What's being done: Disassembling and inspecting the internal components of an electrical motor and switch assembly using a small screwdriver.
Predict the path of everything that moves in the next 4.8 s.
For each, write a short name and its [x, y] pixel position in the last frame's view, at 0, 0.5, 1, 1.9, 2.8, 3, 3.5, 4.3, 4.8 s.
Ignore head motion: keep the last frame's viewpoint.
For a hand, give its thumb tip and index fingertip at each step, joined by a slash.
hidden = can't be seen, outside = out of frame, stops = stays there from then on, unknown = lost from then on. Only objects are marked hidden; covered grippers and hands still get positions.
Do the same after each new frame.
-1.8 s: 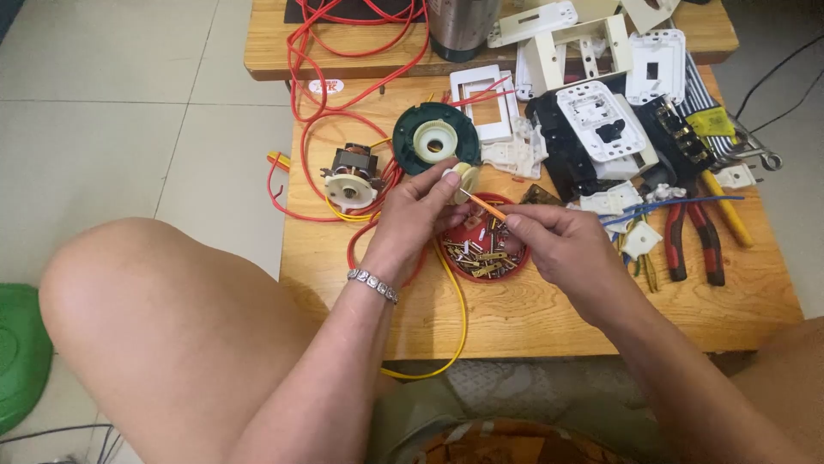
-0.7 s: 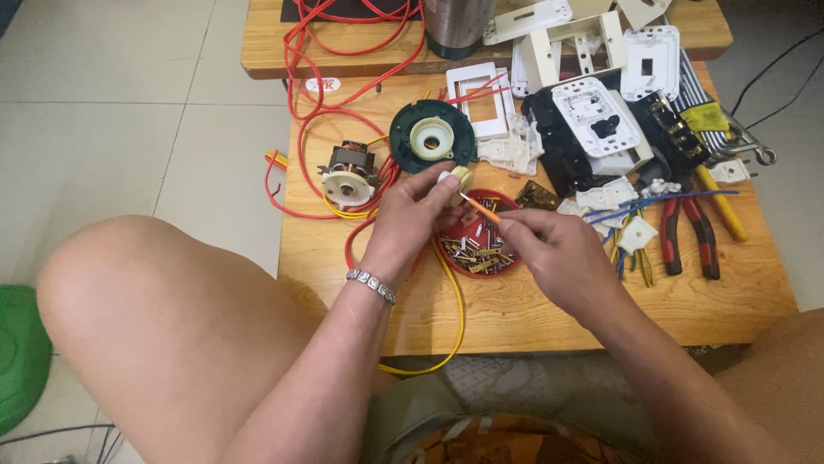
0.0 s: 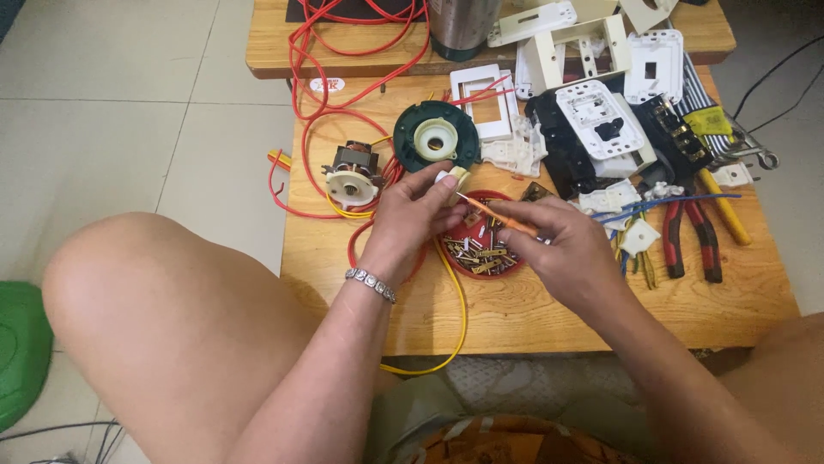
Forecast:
small orange screwdriver: [500, 218] [493, 218] [498, 218] [499, 218] [499, 217] [505, 219] [506, 223] [507, 221] [508, 235]
left hand: [452, 177]/[447, 164] [452, 180]/[448, 170] [456, 177]/[452, 175] [469, 188]/[455, 169] [462, 178]/[455, 176] [461, 177]/[454, 175] [466, 185]/[450, 173] [472, 189]/[453, 167] [458, 182]/[440, 164]
right hand: [503, 238]/[495, 205] [507, 238]/[499, 214] [517, 236]/[506, 221] [521, 238]/[511, 217] [514, 239]/[505, 219] [510, 239]/[507, 213] [512, 244]/[506, 217] [512, 241]/[508, 216] [520, 249]/[513, 231]

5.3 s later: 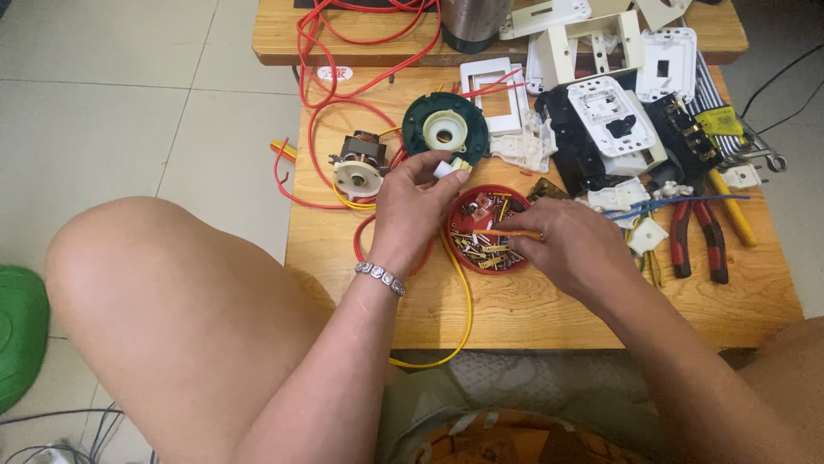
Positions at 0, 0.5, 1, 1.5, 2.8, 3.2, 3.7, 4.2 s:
small orange screwdriver: [506, 233] [508, 230] [510, 224] [508, 213] [524, 171] [526, 171] [534, 172] [529, 157]
cream gear carrier with white hub: [452, 169] [453, 169] [453, 170] [455, 166] [485, 197] [489, 200] [485, 176] [455, 187]
left hand: [469, 177]/[452, 159] [470, 176]/[451, 159] [471, 176]/[451, 160] [474, 175]/[456, 155] [495, 225]/[501, 174] [503, 226]/[505, 178] [504, 195]/[495, 153] [444, 163]/[463, 162]
right hand: [517, 243]/[503, 230] [518, 242]/[505, 228] [523, 238]/[511, 225] [527, 233]/[521, 223] [508, 194]/[506, 201] [512, 197]/[505, 202] [517, 192]/[510, 199] [512, 187]/[508, 192]

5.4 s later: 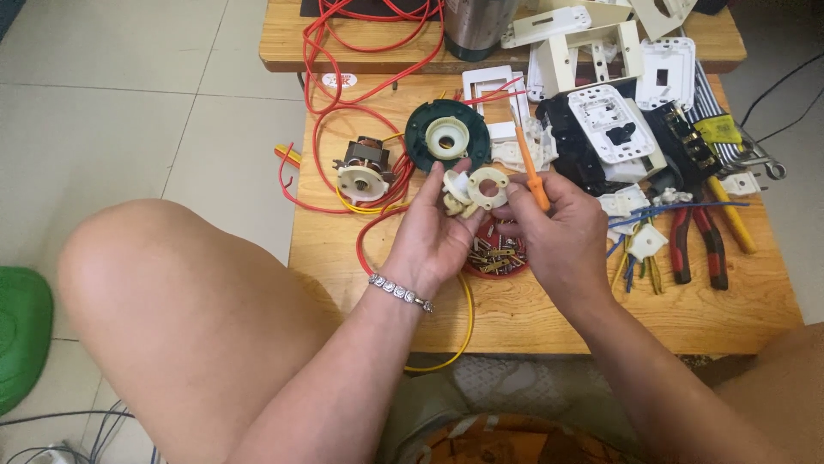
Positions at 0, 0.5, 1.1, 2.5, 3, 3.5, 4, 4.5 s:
small orange screwdriver: [529, 165] [565, 155] [540, 148] [513, 157] [536, 174] [521, 173] [520, 157] [506, 158]
cream gear carrier with white hub: [457, 184] [453, 172] [430, 170] [487, 177] [450, 177] [445, 163] [454, 141] [445, 137]
cream plastic ring plate: [488, 188] [514, 180] [506, 174] hidden [490, 178] stops
small cream plastic gear: [451, 201] [445, 203] [424, 199] hidden hidden hidden hidden hidden
small cream plastic gear: [469, 210] [461, 208] [439, 203] [453, 224] [442, 216] [431, 208] [445, 191] [452, 183]
small cream plastic gear: [455, 209] [447, 212] [427, 207] hidden hidden hidden hidden hidden
left hand: [434, 161]/[463, 161] [422, 155]/[452, 161] [400, 155]/[424, 160] [471, 173]/[470, 186] [435, 173]/[433, 183] [425, 168]/[428, 176] [438, 150]/[440, 160] [437, 143]/[439, 154]
right hand: [513, 187]/[510, 183] [537, 185]/[533, 185] [529, 176]/[532, 170] [498, 168]/[499, 180] [519, 197]/[526, 192] [505, 193]/[506, 187] [516, 181]/[517, 172] [496, 184]/[504, 185]

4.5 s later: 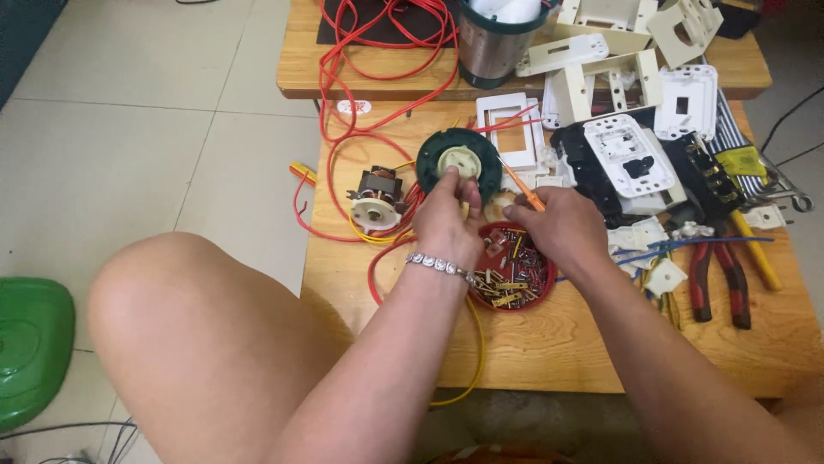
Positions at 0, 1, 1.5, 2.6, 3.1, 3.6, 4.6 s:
small orange screwdriver: [521, 187] [547, 175] [550, 163] [519, 209] [530, 203] [530, 207] [499, 148]
cream plastic ring plate: [501, 206] [522, 198] [458, 168] stops
small cream plastic gear: hidden [434, 246] [448, 235] [493, 237] [506, 217] [513, 222] [483, 172]
small cream plastic gear: [465, 210] [440, 252] [462, 244] [499, 251] [499, 261] [503, 264] [456, 228]
small cream plastic gear: hidden hidden [447, 246] [483, 259] [488, 268] [490, 270] [442, 233]
left hand: [450, 169]/[452, 180] [422, 211]/[433, 208] [431, 210]/[449, 200] [450, 211]/[483, 196] [495, 217]/[500, 207] [501, 216]/[512, 217] [421, 199]/[441, 182]
right hand: [510, 214]/[518, 213] [540, 200]/[550, 180] [533, 188]/[535, 185] [503, 231]/[504, 227] [506, 236]/[517, 218] [507, 237]/[517, 205] [487, 168]/[496, 161]

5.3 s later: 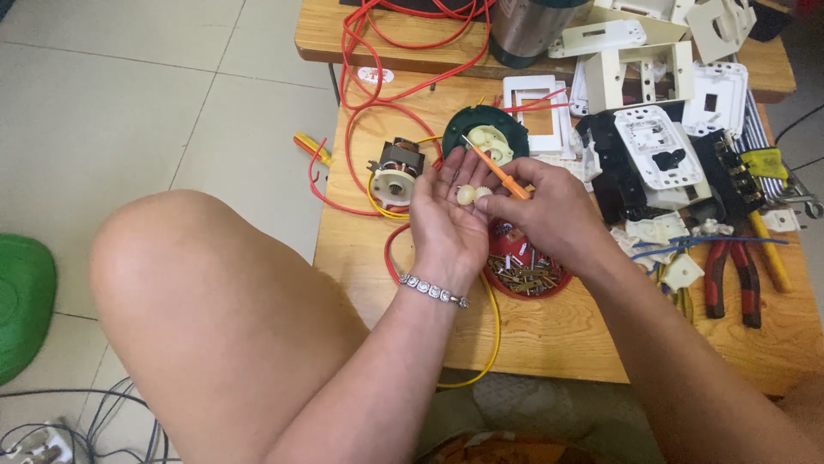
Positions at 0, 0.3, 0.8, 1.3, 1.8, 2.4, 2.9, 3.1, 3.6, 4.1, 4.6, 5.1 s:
small orange screwdriver: [497, 170] [521, 149] [505, 166] [504, 175] [538, 128] [576, 185] [573, 201] [575, 207] stops
small cream plastic gear: [483, 196] [502, 179] [510, 123] stops
small cream plastic gear: [466, 195] [464, 195] [469, 196] [476, 199] [495, 126] stops
left hand: [429, 165]/[456, 148] [424, 166]/[452, 148] [428, 164]/[458, 147] [425, 163]/[457, 145] [472, 183]/[478, 178] [420, 191]/[436, 191] [448, 207]/[457, 207] [454, 204]/[463, 202] [492, 186]/[507, 188] [503, 181]/[518, 186] [419, 205]/[429, 197] [429, 212]/[446, 202]
right hand: [484, 209]/[494, 189] [509, 175]/[513, 172] [493, 182]/[496, 182] [481, 201]/[488, 194] [524, 153]/[528, 149] [558, 210]/[566, 198] [567, 227]/[574, 209] [572, 230]/[574, 213] [574, 239]/[573, 221] stops

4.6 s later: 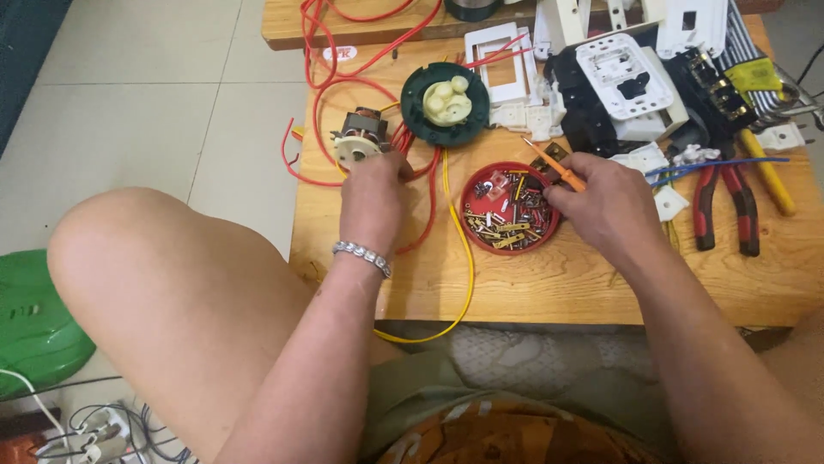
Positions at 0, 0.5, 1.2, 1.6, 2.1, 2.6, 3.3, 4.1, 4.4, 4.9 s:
small orange screwdriver: [555, 165] [554, 167] [547, 172] [558, 166] [547, 186] [563, 180] [512, 184] [513, 190] stops
small electric motor with cream end plate: [360, 140] [360, 140] [360, 140] [362, 138] [340, 126] [351, 120] [445, 169] [453, 175] stops
left hand: [400, 187]/[409, 178] [407, 191]/[422, 179] [330, 150]/[325, 126] [394, 145]/[346, 121] [367, 127]/[324, 112] [321, 87]/[350, 91] [429, 129]/[447, 123] [460, 130]/[438, 132] [472, 134]/[441, 129] [470, 136]/[439, 134]
right hand: [556, 195]/[555, 180] [556, 197]/[556, 180] [547, 196]/[550, 181] [550, 186]/[558, 174] [545, 209]/[550, 189] [554, 199]/[568, 178] [533, 205]/[521, 181] [536, 203]/[522, 193] [538, 205]/[526, 186] [530, 213]/[520, 187]

